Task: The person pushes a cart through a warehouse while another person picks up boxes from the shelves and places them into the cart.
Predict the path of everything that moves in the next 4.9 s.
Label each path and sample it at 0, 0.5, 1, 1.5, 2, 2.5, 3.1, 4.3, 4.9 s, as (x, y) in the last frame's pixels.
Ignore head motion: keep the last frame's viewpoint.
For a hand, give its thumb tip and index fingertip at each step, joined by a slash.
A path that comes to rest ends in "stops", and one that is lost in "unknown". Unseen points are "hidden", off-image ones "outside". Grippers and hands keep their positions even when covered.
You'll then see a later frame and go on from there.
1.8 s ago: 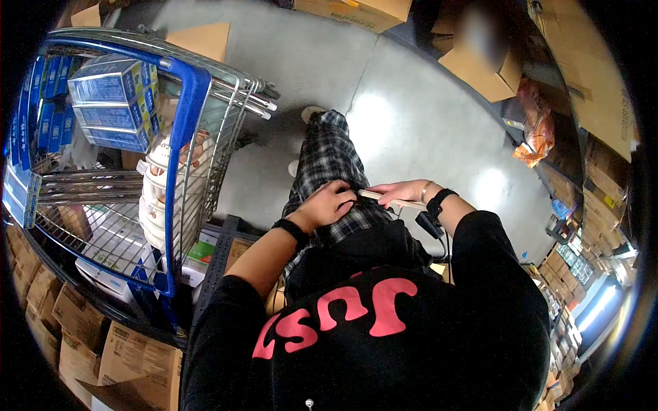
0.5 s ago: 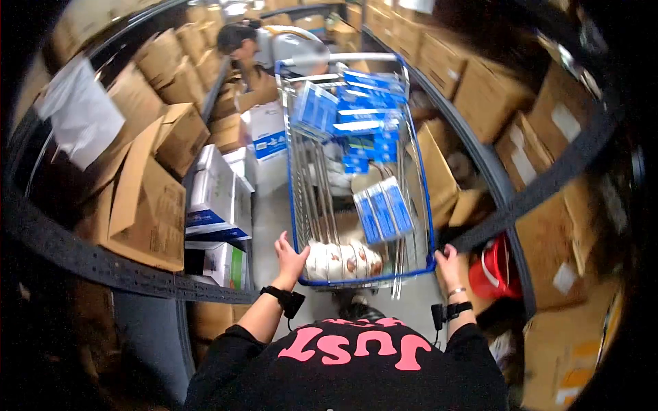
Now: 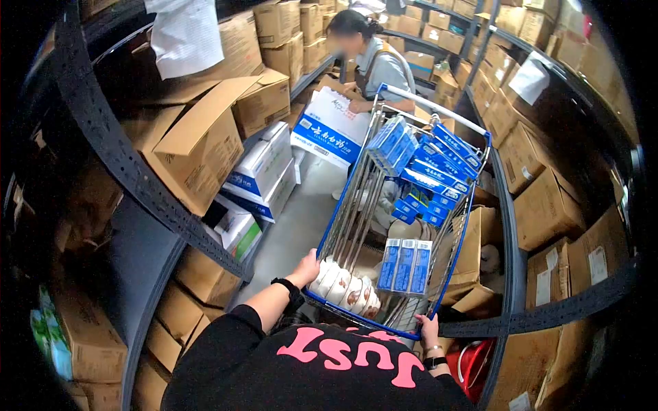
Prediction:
metal shopping cart with blue trim: (403, 216) (402, 213) (400, 212) (402, 216) (404, 217) (395, 225) (402, 229) (411, 237) (419, 245)
left hand: (318, 260)/(316, 253) (318, 268)/(317, 260) (315, 269)/(314, 262) (316, 273)/(316, 266) (318, 275)/(318, 267) (298, 280)/(299, 270) (313, 286)/(313, 276) (330, 297)/(328, 287) (340, 318)/(340, 308)
right hand: (422, 317)/(427, 310) (426, 326)/(430, 313) (423, 325)/(427, 310) (425, 329)/(429, 315) (425, 329)/(430, 317) (405, 343)/(410, 329) (415, 343)/(420, 328) (427, 350)/(431, 335) (438, 360)/(440, 346)

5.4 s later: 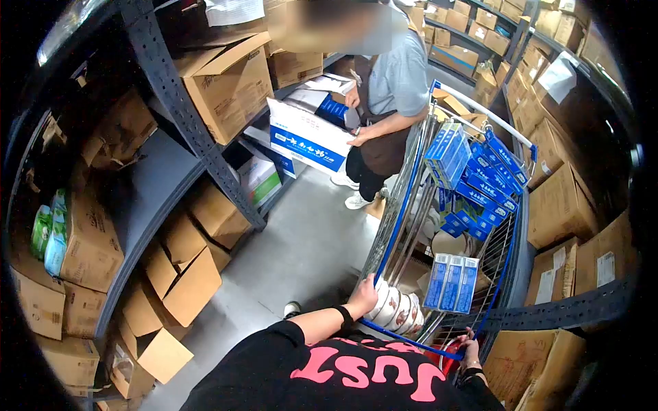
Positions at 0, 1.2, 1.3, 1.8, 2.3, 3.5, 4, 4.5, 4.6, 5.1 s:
metal shopping cart with blue trim: (452, 221) (464, 228) (464, 228) (468, 229) (470, 233) (461, 237) (463, 244) (471, 244) (472, 245) (462, 248)
left hand: (372, 287)/(373, 274) (381, 284)/(380, 272) (382, 283)/(381, 272) (387, 279)/(386, 268) (391, 279)/(389, 268) (382, 279)/(381, 268) (381, 286)/(379, 275) (390, 287)/(388, 276) (392, 287)/(390, 277) (382, 291)/(381, 280)

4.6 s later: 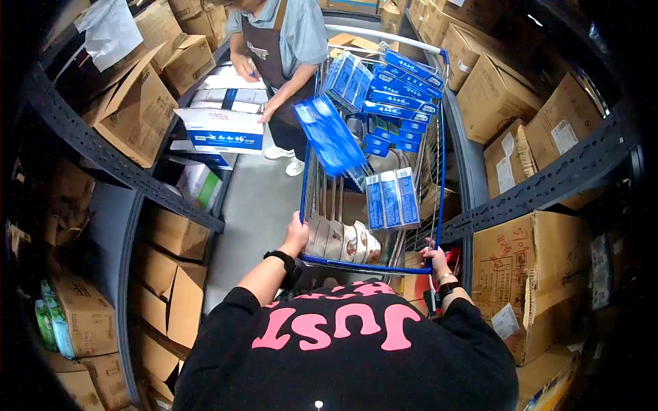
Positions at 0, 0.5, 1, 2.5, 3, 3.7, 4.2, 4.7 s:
metal shopping cart with blue trim: (376, 152) (362, 158) (364, 157) (368, 156) (371, 155) (369, 157) (364, 158) (374, 164)
left hand: (305, 222)/(301, 213) (292, 228)/(289, 218) (293, 227)/(289, 217) (296, 229)/(292, 218) (297, 228)/(294, 217) (298, 226)/(295, 216) (293, 229)/(291, 219) (299, 236)/(295, 226)
right hand: (427, 254)/(427, 240) (423, 266)/(425, 249) (424, 265)/(425, 248) (425, 266)/(428, 249) (426, 264)/(428, 249) (425, 261)/(426, 245) (426, 265)/(427, 249) (428, 272)/(429, 256)

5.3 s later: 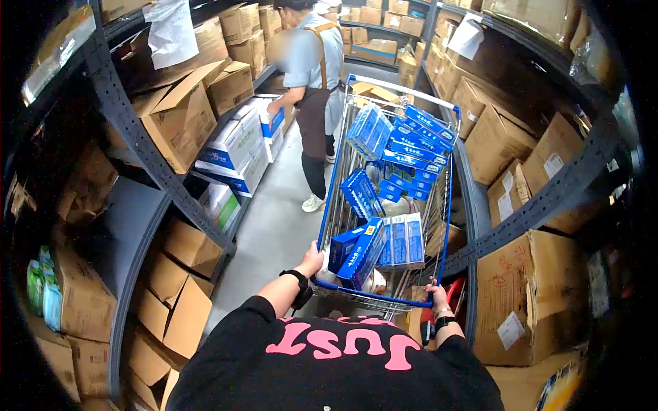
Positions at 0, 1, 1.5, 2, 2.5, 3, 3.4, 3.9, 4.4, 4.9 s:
metal shopping cart with blue trim: (389, 195) (378, 210) (380, 205) (391, 173) (390, 142) (376, 122) (374, 116) (376, 114) (379, 119) (380, 120)
left hand: (320, 250)/(318, 241) (296, 275)/(298, 260) (302, 264)/(304, 252) (321, 227)/(322, 220) (333, 190)/(332, 184) (323, 164)/(322, 160) (319, 152)/(320, 148) (321, 151)/(318, 147) (323, 159)/(322, 154) (323, 163)/(322, 157)
right hand: (429, 290)/(431, 279) (415, 322)/(419, 309) (415, 313)/(420, 299) (429, 271)/(430, 260) (433, 230)/(434, 221) (419, 202)/(420, 197) (413, 196)/(416, 191) (411, 190)/(413, 184) (416, 200)/(418, 193) (418, 199)/(419, 193)

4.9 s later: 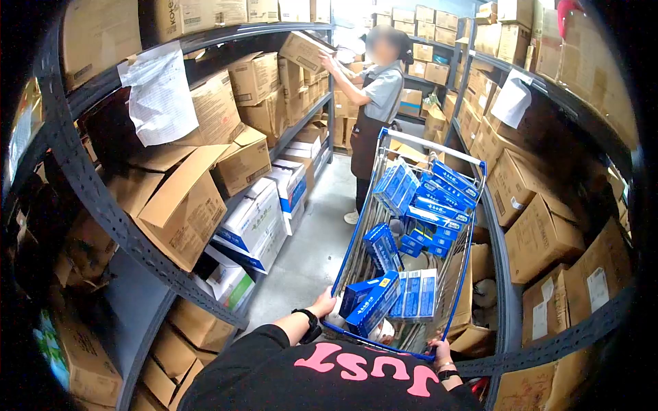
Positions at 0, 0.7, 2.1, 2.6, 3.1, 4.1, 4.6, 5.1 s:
left hand: (334, 296)/(334, 286) (336, 296)/(334, 286) (334, 292)/(334, 280) (334, 292)/(334, 282) (334, 292)/(332, 282) (337, 295)/(333, 286) (336, 296)/(336, 286) (340, 314)/(340, 304)
right hand: (434, 343)/(438, 332) (433, 342)/(437, 332) (433, 338)/(437, 328) (433, 338)/(437, 327) (433, 338)/(437, 327) (435, 343)/(439, 331) (436, 345)/(441, 333) (439, 357)/(441, 346)

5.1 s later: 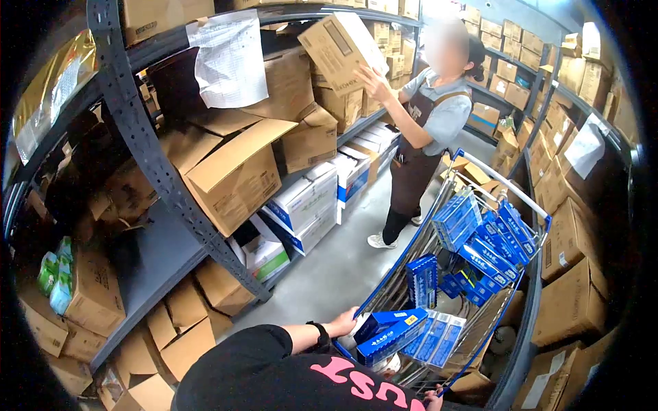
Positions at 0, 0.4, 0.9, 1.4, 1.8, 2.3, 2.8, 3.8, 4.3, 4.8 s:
metal shopping cart with blue trim: (452, 279) (448, 298) (423, 317) (410, 326) (406, 328) (409, 327) (408, 326) (411, 321) (438, 300) (441, 289)
left hand: (356, 319)/(360, 309) (351, 328)/(356, 317) (321, 338)/(327, 329) (307, 350)/(314, 340) (308, 348)/(315, 337) (313, 345)/(319, 336) (311, 344)/(317, 335) (319, 335)/(324, 324) (349, 318)/(351, 309) (352, 313)/(356, 303)
right hand: (430, 390)/(437, 380) (419, 405)/(428, 395) outside outside outside outside outside outside/(400, 409) (417, 397)/(427, 386) (426, 389)/(435, 378)

